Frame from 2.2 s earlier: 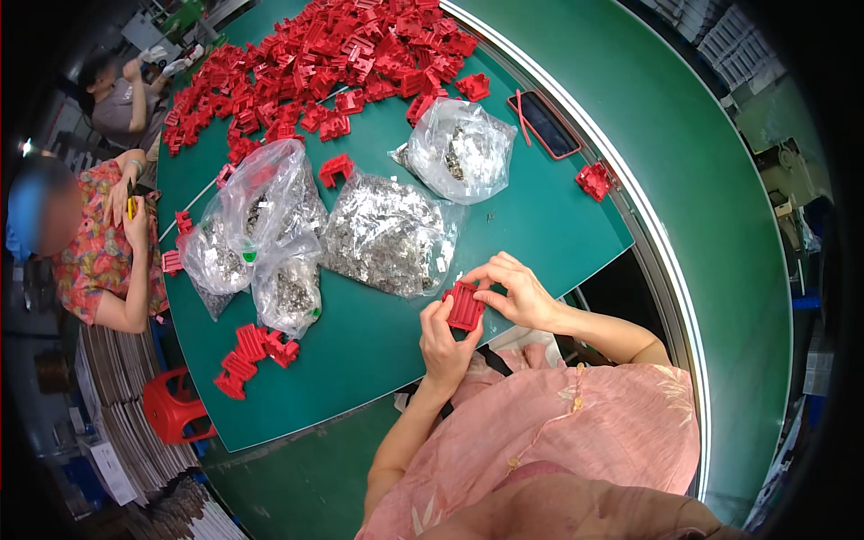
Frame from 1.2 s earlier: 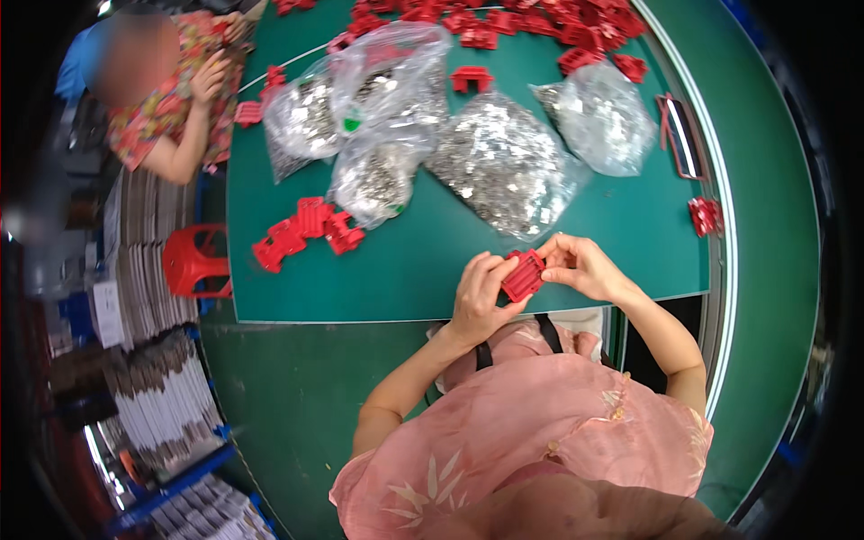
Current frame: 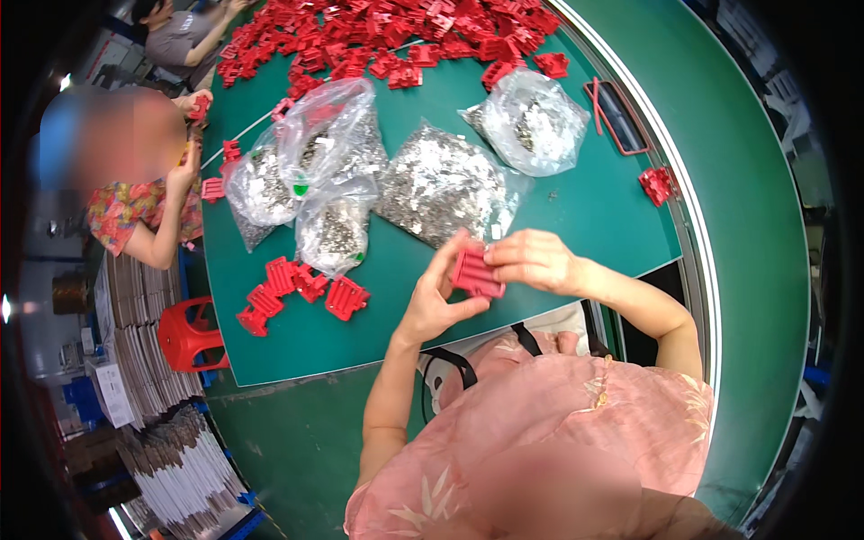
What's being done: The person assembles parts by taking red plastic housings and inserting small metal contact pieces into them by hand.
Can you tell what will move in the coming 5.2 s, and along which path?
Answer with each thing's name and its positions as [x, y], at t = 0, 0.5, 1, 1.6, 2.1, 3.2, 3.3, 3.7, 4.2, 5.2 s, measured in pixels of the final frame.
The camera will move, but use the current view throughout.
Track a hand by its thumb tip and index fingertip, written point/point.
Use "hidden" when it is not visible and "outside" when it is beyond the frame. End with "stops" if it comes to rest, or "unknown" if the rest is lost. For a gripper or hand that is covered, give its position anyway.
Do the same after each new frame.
red plastic housing: [478, 271] [511, 297] [503, 282] [509, 280] [514, 272] [513, 268] [512, 268] [514, 267] [518, 278] [519, 277]
left hand: [486, 300]/[457, 231] [521, 316]/[498, 281] [515, 300]/[491, 267] [512, 300]/[493, 265] [520, 291]/[498, 262] [523, 291]/[500, 266] [523, 290]/[499, 266] [518, 289]/[500, 267] [527, 297]/[502, 271] [526, 297]/[502, 270]
right hand: [513, 277]/[499, 269] [522, 255]/[521, 243] [517, 257]/[520, 247] [523, 238]/[527, 234] [541, 226]/[531, 229] [516, 285]/[517, 280] [514, 285]/[516, 281] [512, 290]/[513, 284] [504, 241]/[501, 231] [495, 231]/[493, 222]

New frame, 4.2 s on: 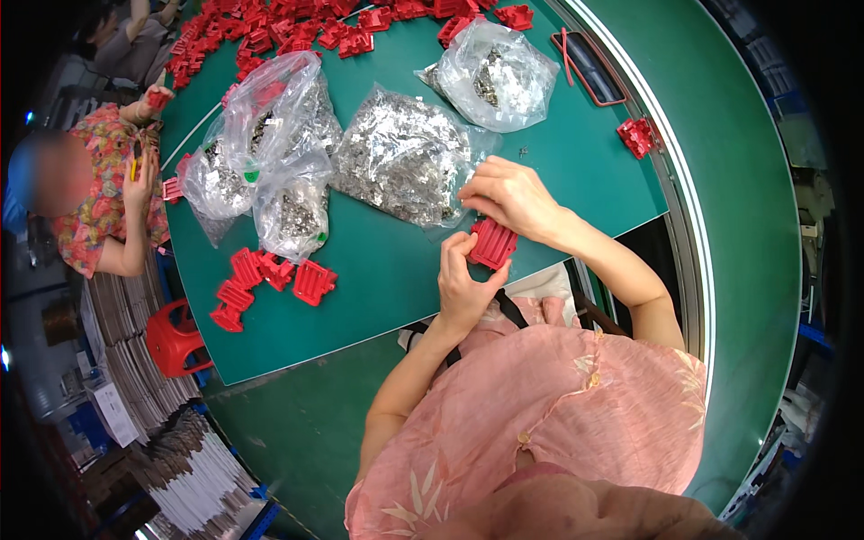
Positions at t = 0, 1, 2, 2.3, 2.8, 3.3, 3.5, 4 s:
small metal contact piece: hidden hidden [523, 192] [509, 231] [506, 231] hidden hidden hidden
right hand: [472, 206]/[469, 195] [462, 195]/[460, 185] [528, 196]/[533, 191] [513, 236]/[517, 222] [511, 240]/[507, 218] [505, 130]/[503, 122] [481, 78]/[488, 74] [487, 74]/[490, 70]

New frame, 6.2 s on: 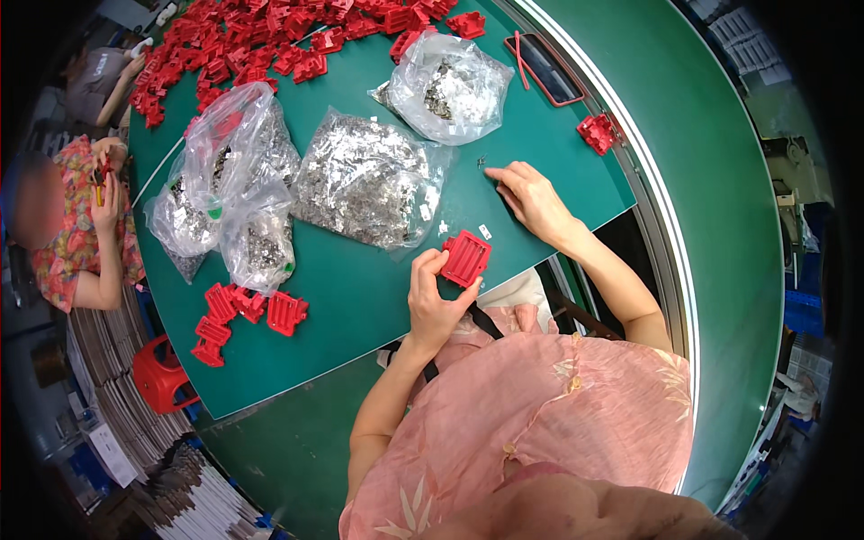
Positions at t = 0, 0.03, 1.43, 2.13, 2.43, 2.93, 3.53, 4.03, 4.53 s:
red plastic housing: [286, 313] [286, 313] [286, 313] [274, 307] [241, 311] stops
red plastic housing: [466, 258] [466, 258] [463, 260] [317, 301] [283, 311] stops
red plastic housing: [309, 66] [309, 66] [309, 66] [309, 66] [308, 68] [339, 117] [445, 258] [413, 272] [439, 264]
small metal contact piece: [485, 231] [485, 231] [485, 231] [485, 231] [485, 231] [485, 231] [485, 241] [485, 249] [470, 254]
left hand: [475, 280]/[445, 252] [475, 279]/[445, 253] [477, 279]/[449, 256] [330, 309]/[295, 306] [291, 325]/[256, 319] [324, 305]/[291, 291] [458, 281]/[398, 221] [430, 287]/[393, 263] [455, 282]/[420, 258]
right hand: [500, 190]/[495, 182] [500, 189]/[494, 181] [474, 244]/[479, 239] [366, 107]/[358, 97] [322, 75]/[313, 58] [355, 88]/[348, 103] [457, 218]/[444, 231] [495, 249]/[490, 236] [485, 258]/[478, 250]

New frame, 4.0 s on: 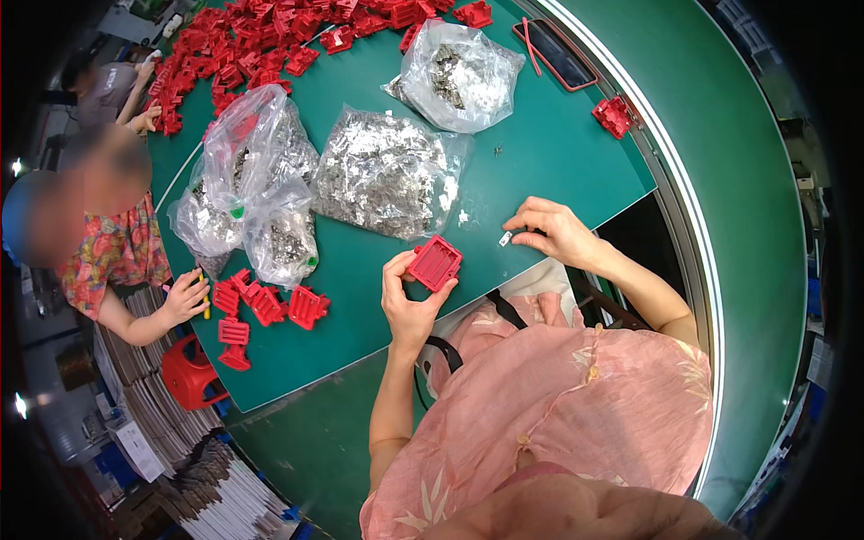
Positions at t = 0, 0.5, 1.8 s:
red plastic housing: [435, 263] [460, 254] [459, 260]
left hand: [453, 277]/[415, 255] [478, 272]/[441, 249] [483, 269]/[447, 257]
right hand: [516, 237]/[510, 225] [506, 247]/[499, 239] [477, 241]/[463, 216]

